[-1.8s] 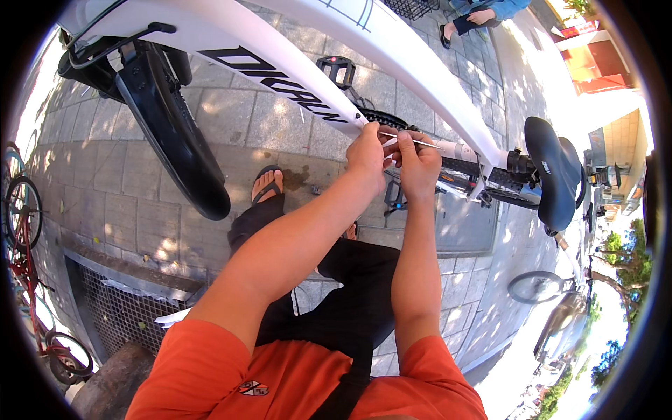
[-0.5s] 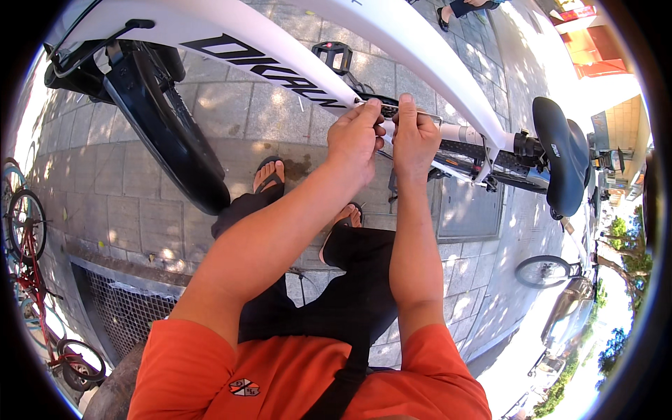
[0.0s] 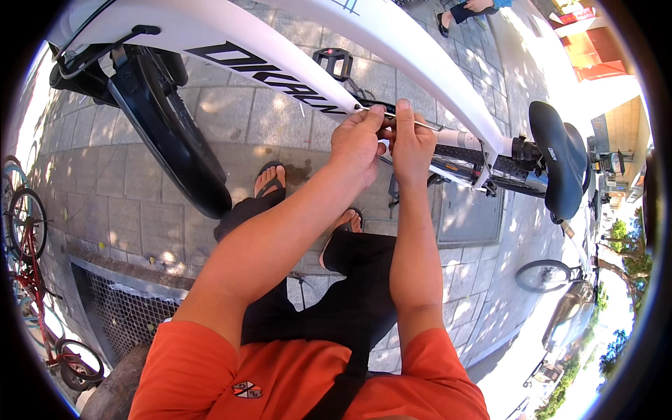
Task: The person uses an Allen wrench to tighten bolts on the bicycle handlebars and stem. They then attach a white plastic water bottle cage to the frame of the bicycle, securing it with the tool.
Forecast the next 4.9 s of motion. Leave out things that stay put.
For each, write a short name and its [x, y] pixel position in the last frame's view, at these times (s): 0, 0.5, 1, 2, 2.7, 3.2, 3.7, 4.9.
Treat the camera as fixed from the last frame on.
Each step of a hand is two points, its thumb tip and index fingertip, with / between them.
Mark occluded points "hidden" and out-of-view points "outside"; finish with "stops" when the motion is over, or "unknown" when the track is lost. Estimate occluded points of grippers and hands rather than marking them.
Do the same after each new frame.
silver Allen wrench: [401, 119] [401, 119] [392, 116] [393, 123] [411, 126] [414, 134] [398, 143] [363, 248]
left hand: [378, 105]/[383, 114] [374, 106]/[380, 113] [364, 102]/[371, 113] [351, 101]/[374, 104] [376, 97]/[390, 98] [374, 101]/[394, 107] [356, 104]/[376, 110] [362, 222]/[352, 243]
right hand: [401, 106]/[394, 118] [396, 108]/[393, 115] [383, 110]/[382, 114] [385, 115]/[384, 120] [406, 116]/[401, 123] [400, 125]/[399, 128] [381, 137]/[379, 138] [361, 256]/[373, 236]

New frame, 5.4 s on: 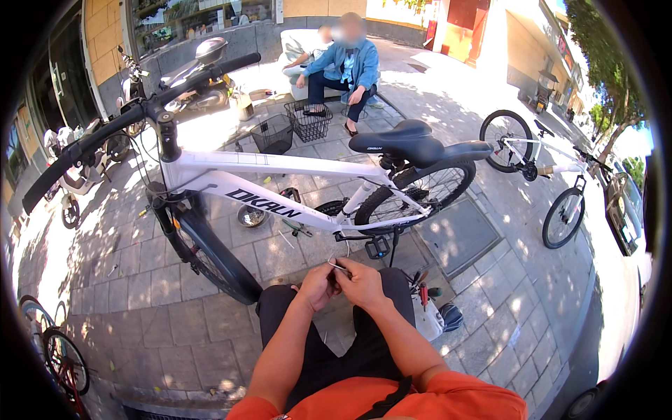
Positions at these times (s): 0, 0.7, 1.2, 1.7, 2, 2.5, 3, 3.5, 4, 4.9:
silver Allen wrench: [339, 268] [334, 265] [330, 254] stops
left hand: [332, 259]/[340, 269] [324, 256]/[326, 261] [322, 247]/[327, 253] stops
right hand: [339, 272]/[338, 260] [337, 263]/[332, 253] [331, 260]/[328, 248] [330, 258]/[329, 249] [330, 258]/[329, 249] [327, 257]/[327, 251] [328, 260]/[329, 250] [330, 257]/[329, 247] stops

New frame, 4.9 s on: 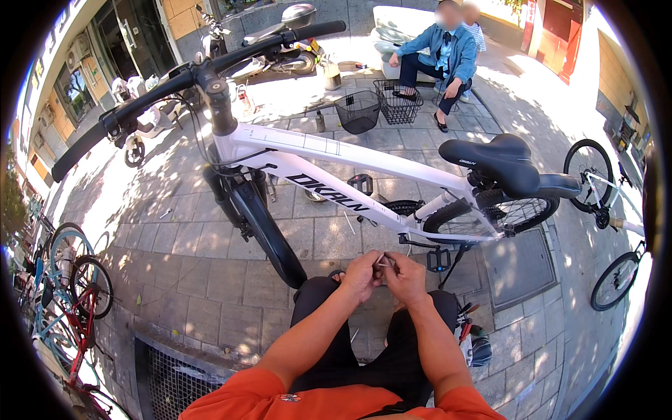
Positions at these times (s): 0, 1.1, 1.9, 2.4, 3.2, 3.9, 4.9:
silver Allen wrench: [381, 260] [399, 252] [485, 332] [482, 351] [477, 377] hidden hidden
white plastic bottle cage: hidden hidden hidden hidden hidden outside [441, 419]
small dark bolt: hidden [373, 254] [370, 244] [357, 238] [337, 228] [343, 213] [359, 230]
left hand: [380, 254]/[383, 260] [370, 247]/[371, 253] [367, 240]/[370, 247] [364, 242]/[367, 249] [332, 224]/[339, 231] [343, 208]/[346, 214] [357, 225]/[362, 227]
right hand: [387, 262]/[388, 253] [398, 262]/[401, 249] [483, 334]/[483, 333] [448, 350]/[459, 350] [471, 375]/[477, 374] outside outside

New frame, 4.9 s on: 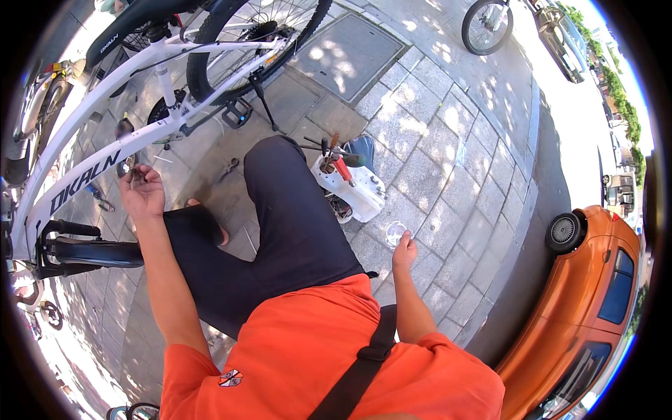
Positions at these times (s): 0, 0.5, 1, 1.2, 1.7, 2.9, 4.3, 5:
silver Allen wrench: hidden hidden hidden [140, 160] [148, 184] [145, 138] [154, 137] [153, 145]
white plastic bottle cage: [396, 234] [335, 112] [162, 166] [157, 180] [119, 183] [139, 165] [145, 167] [150, 166]
small dark bolt: [133, 172] hidden hidden hidden [136, 193] hidden hidden hidden
left hand: [127, 171]/[133, 167] [146, 168]/[149, 165] [147, 173]/[163, 176] [151, 176]/[164, 181] [121, 196]/[130, 180] [129, 180]/[142, 179] [134, 178]/[144, 179] [137, 177]/[148, 179]
right hand: [406, 231]/[399, 242] [373, 99]/[359, 120] [147, 150]/[168, 150] [131, 161]/[155, 155] [142, 187]/[137, 182] [150, 144]/[141, 138] [148, 142]/[152, 131] [154, 138]/[158, 142]

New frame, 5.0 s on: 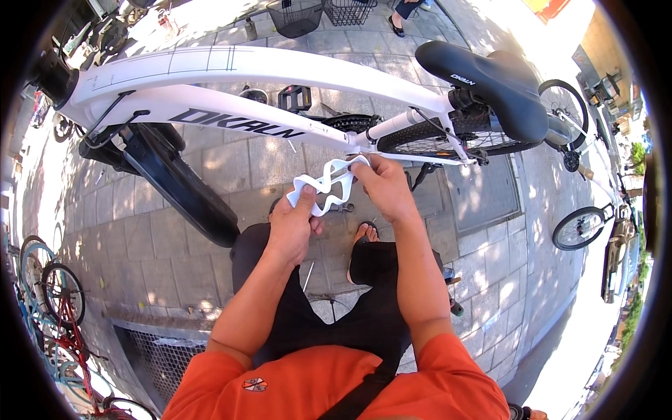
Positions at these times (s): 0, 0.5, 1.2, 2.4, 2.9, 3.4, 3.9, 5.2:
right hand: [354, 166]/[349, 168] [351, 170]/[348, 174] [348, 172]/[347, 179] stops

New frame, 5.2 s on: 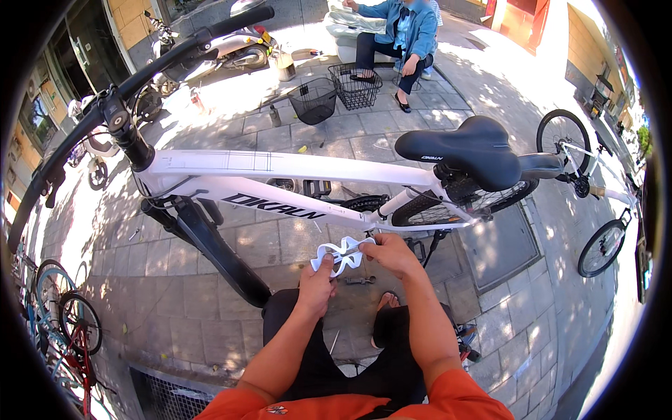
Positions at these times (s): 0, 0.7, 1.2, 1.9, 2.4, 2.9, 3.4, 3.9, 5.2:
silver Allen wrench: hidden hidden hidden hidden [358, 227] [403, 222] [399, 218] [391, 208] [378, 209]
white plastic bottle cage: [342, 255] [331, 243] [342, 226] [341, 229] [339, 225] [339, 226] [343, 222] [364, 203] [351, 211]
left hand: [329, 254]/[332, 269] [349, 264]/[350, 251] [356, 250]/[355, 243] [354, 249]/[354, 241] [352, 245]/[352, 237] [360, 243]/[361, 238] [363, 238]/[363, 234] [367, 232]/[370, 218] [357, 234]/[363, 221]
right hand: [362, 247]/[364, 252] [356, 240]/[359, 249] [365, 233]/[367, 241] [367, 233]/[371, 243] [360, 231]/[361, 234] [413, 212]/[401, 213] [408, 213]/[398, 212] [396, 203]/[387, 205] [389, 203]/[380, 205]

